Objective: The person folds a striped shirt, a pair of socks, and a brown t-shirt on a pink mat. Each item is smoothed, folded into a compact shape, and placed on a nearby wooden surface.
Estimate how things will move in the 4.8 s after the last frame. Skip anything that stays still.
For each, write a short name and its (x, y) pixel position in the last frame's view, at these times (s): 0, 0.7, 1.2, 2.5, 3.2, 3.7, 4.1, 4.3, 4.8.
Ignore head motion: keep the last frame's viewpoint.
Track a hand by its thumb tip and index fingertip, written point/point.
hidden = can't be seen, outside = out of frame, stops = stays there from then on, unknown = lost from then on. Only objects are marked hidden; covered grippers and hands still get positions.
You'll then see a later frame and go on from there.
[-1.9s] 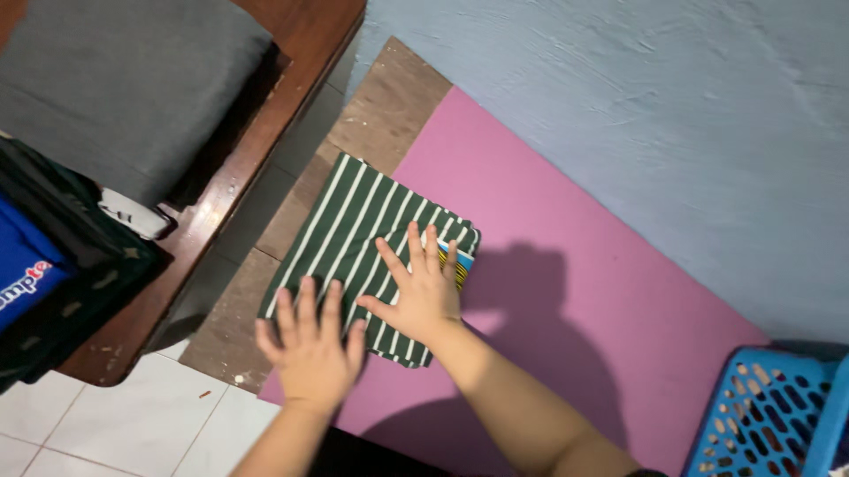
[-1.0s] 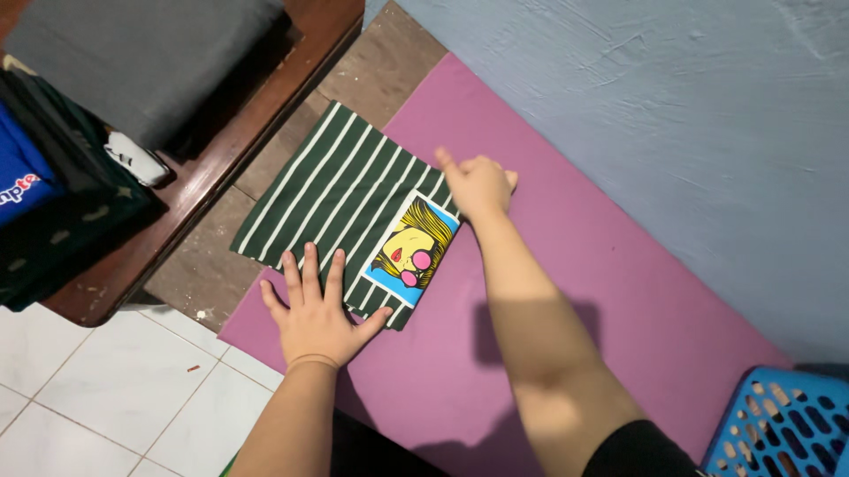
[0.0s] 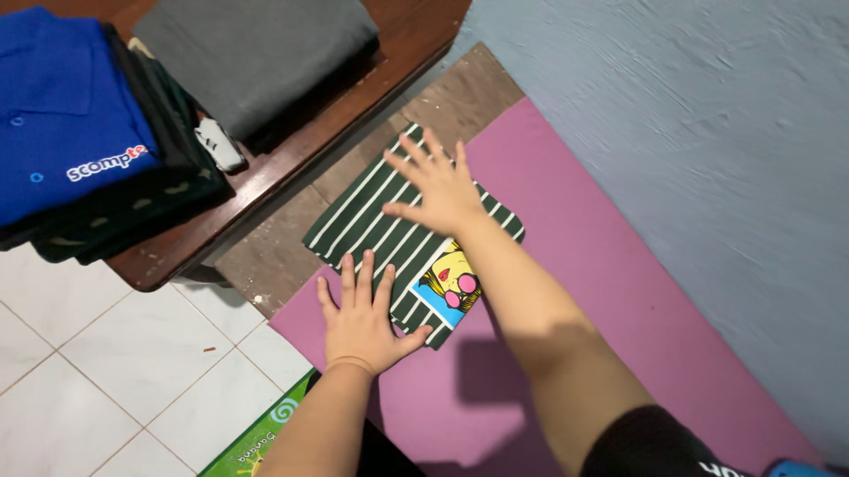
green and white striped shirt: (411, 238) (407, 234) (476, 181) (448, 242) (444, 237) (449, 250) (492, 297) (512, 404) outside
left hand: (426, 333)/(387, 264) (423, 329)/(384, 263) (424, 329)/(379, 258) (417, 322)/(370, 255) (407, 299)/(368, 256) (400, 294)/(367, 254) (398, 298)/(377, 256) (389, 306)/(392, 292) outside/(294, 429)
right hand: (387, 207)/(390, 154) (442, 207)/(454, 189) (520, 181)/(517, 155) (381, 270)/(371, 217) (489, 215)/(506, 212) (504, 240)/(499, 231) (526, 295)/(518, 271) (545, 381)/(535, 343) outside/(431, 417)

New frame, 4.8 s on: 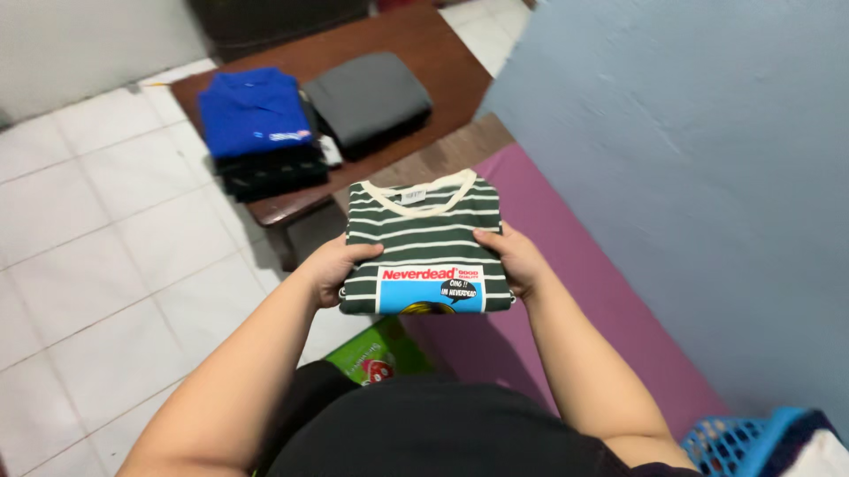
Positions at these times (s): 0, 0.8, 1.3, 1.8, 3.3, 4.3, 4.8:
green and white striped shirt: (424, 246) (281, 198) (239, 74) (255, 125) (276, 115) (276, 115) hidden
left hand: (378, 247)/(385, 233) (234, 212)/(238, 199) (200, 102)/(199, 95) (224, 154)/(225, 162) (291, 158)/(274, 139) (513, 284)/(521, 262) outside/(697, 475)
right hand: (477, 230)/(466, 212) (323, 183)/(312, 173) (295, 71)/(287, 56) (304, 126)/(307, 126) (301, 161)/(299, 144) (534, 341)/(555, 326) outside

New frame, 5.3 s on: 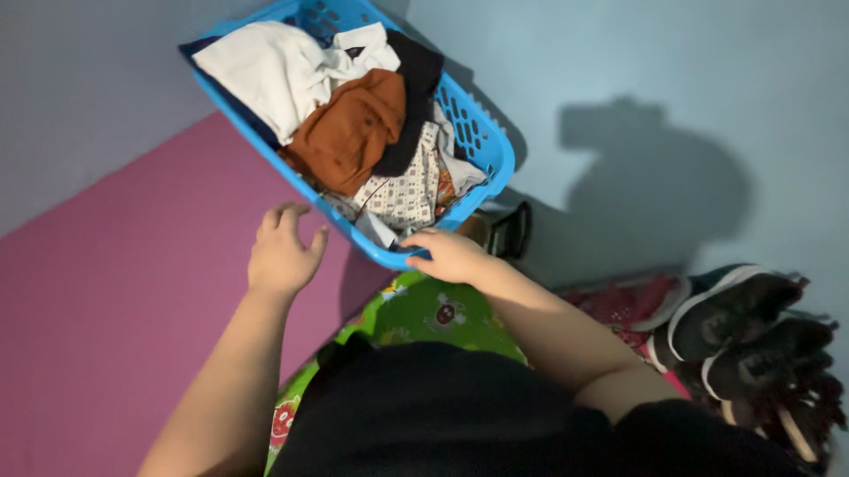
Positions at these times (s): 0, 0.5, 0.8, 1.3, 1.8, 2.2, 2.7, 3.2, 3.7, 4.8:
light gray sock: (459, 170) (459, 170) (450, 156) (433, 185) (360, 163) (315, 172) (304, 198) (308, 231) (237, 340) outside
light gray sock: (377, 232) (377, 232) (377, 232) (377, 232) (377, 232) (392, 240) (385, 149) (357, 163) (284, 326) outside
left hand: (324, 231)/(306, 209) (341, 213)/(317, 185) (344, 216)/(321, 190) (369, 202)/(330, 168) (369, 159)/(363, 163) (319, 168)/(313, 166) (290, 185)/(299, 181) (261, 230)/(284, 207) (261, 333)/(236, 311) outside
right hand: (410, 263)/(404, 245) (466, 183)/(465, 176) (457, 189)/(465, 169) (424, 168)/(429, 164) (396, 158)/(390, 160) (408, 248)/(405, 239) (399, 124)/(373, 124) (353, 114)/(336, 112) (313, 273)/(303, 271) (134, 403)/(127, 422)

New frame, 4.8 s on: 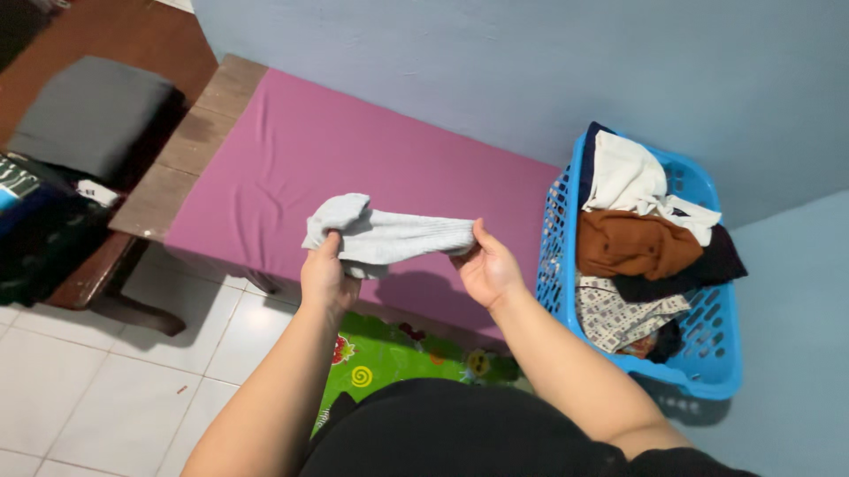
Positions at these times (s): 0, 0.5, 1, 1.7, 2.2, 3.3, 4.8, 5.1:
light gray sock: (337, 220) (321, 191) (318, 169) (300, 157) (351, 153) (345, 131) (342, 182) (343, 169)
light gray sock: (405, 237) (379, 231) (389, 176) (439, 121) (357, 158) (391, 111) (339, 148) (348, 145)
left hand: (333, 230)/(336, 214) (321, 203)/(327, 188) (329, 187)/(318, 166) (297, 153)/(298, 142) (366, 160)/(370, 147) (323, 119)/(347, 116) (352, 161)/(362, 144) (343, 160)/(356, 143)
right hand: (480, 219)/(461, 222) (437, 215)/(419, 226) (461, 154)/(448, 155) (442, 128)/(446, 119) (369, 136)/(374, 123) (392, 121)/(410, 118) (353, 142)/(366, 150) (380, 109)/(379, 104)

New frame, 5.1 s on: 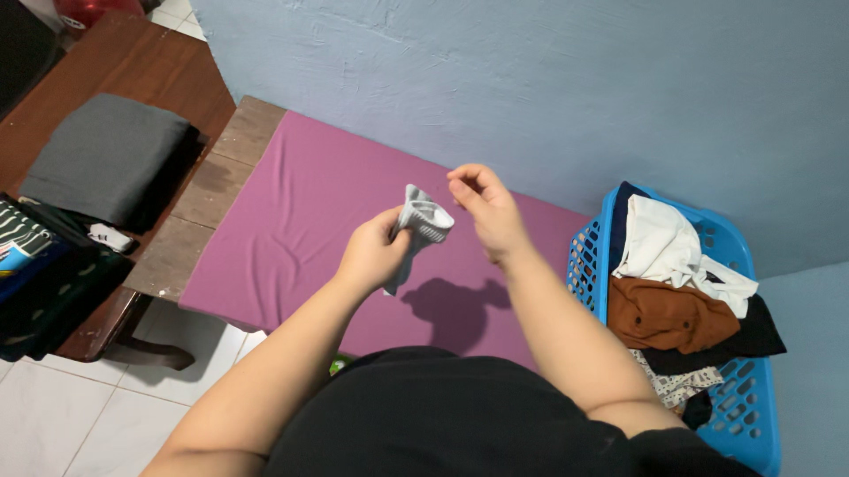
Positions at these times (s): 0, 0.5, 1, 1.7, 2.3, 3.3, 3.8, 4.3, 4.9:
light gray sock: (405, 238) (410, 253) (405, 242) (415, 238) (415, 222) (397, 214) (388, 186) (380, 224) (421, 228)
light gray sock: (422, 228) (421, 253) (427, 239) (427, 242) (426, 222) (404, 214) (397, 180) (386, 213) (422, 218)
left hand: (406, 231)/(418, 213) (414, 240)/(424, 222) (405, 213)/(419, 204) (407, 193)/(423, 193) (397, 185)/(419, 183) (412, 206)/(414, 190) (352, 146)/(389, 139) (306, 185)/(331, 172) (344, 214)/(339, 203)
right hand: (450, 187)/(446, 180) (426, 231)/(432, 209) (452, 214)/(455, 205) (434, 202)/(438, 190) (426, 179)/(440, 155) (420, 185)/(400, 180) (417, 235)/(420, 189) (446, 229)/(446, 213) (482, 231)/(483, 220)

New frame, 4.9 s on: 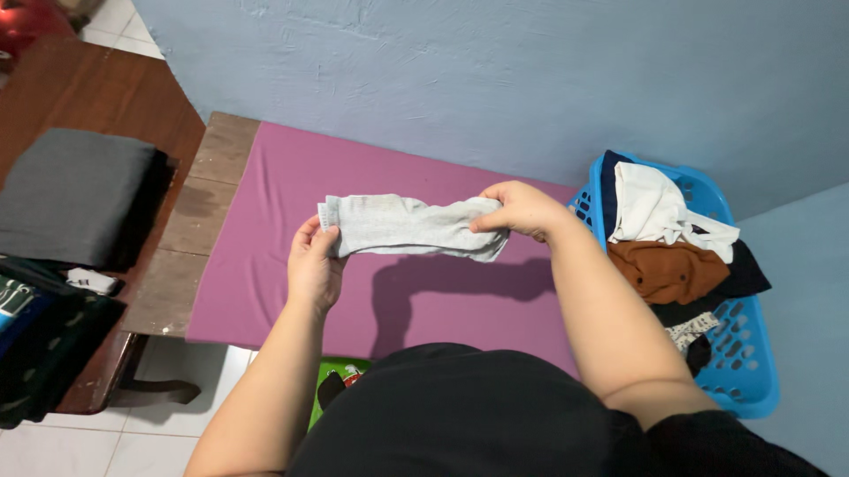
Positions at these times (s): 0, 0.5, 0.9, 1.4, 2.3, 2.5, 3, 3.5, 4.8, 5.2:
light gray sock: (411, 233) (448, 236) (429, 262) (415, 215) (408, 219) (404, 229) (413, 218) (417, 234) (411, 232) (410, 225)
light gray sock: (411, 223) (448, 228) (435, 260) (422, 212) (415, 213) (410, 223) (417, 213) (421, 230) (415, 228) (414, 221)
left hand: (331, 228)/(324, 216) (354, 238)/(335, 213) (451, 256)/(449, 212) (413, 197)/(418, 195) (394, 193)/(405, 195) (384, 203)/(398, 205) (403, 216)/(380, 174) (400, 222)/(404, 199) (398, 234)/(379, 193) (391, 228)/(402, 216)
right hand: (473, 229)/(472, 218) (481, 222)/(468, 211) (466, 242)/(447, 229) (443, 182)/(439, 153) (442, 195)/(435, 197) (443, 222)/(423, 217) (424, 215)/(422, 175) (433, 216)/(422, 197) (415, 218)/(411, 194) (423, 200)/(417, 178)

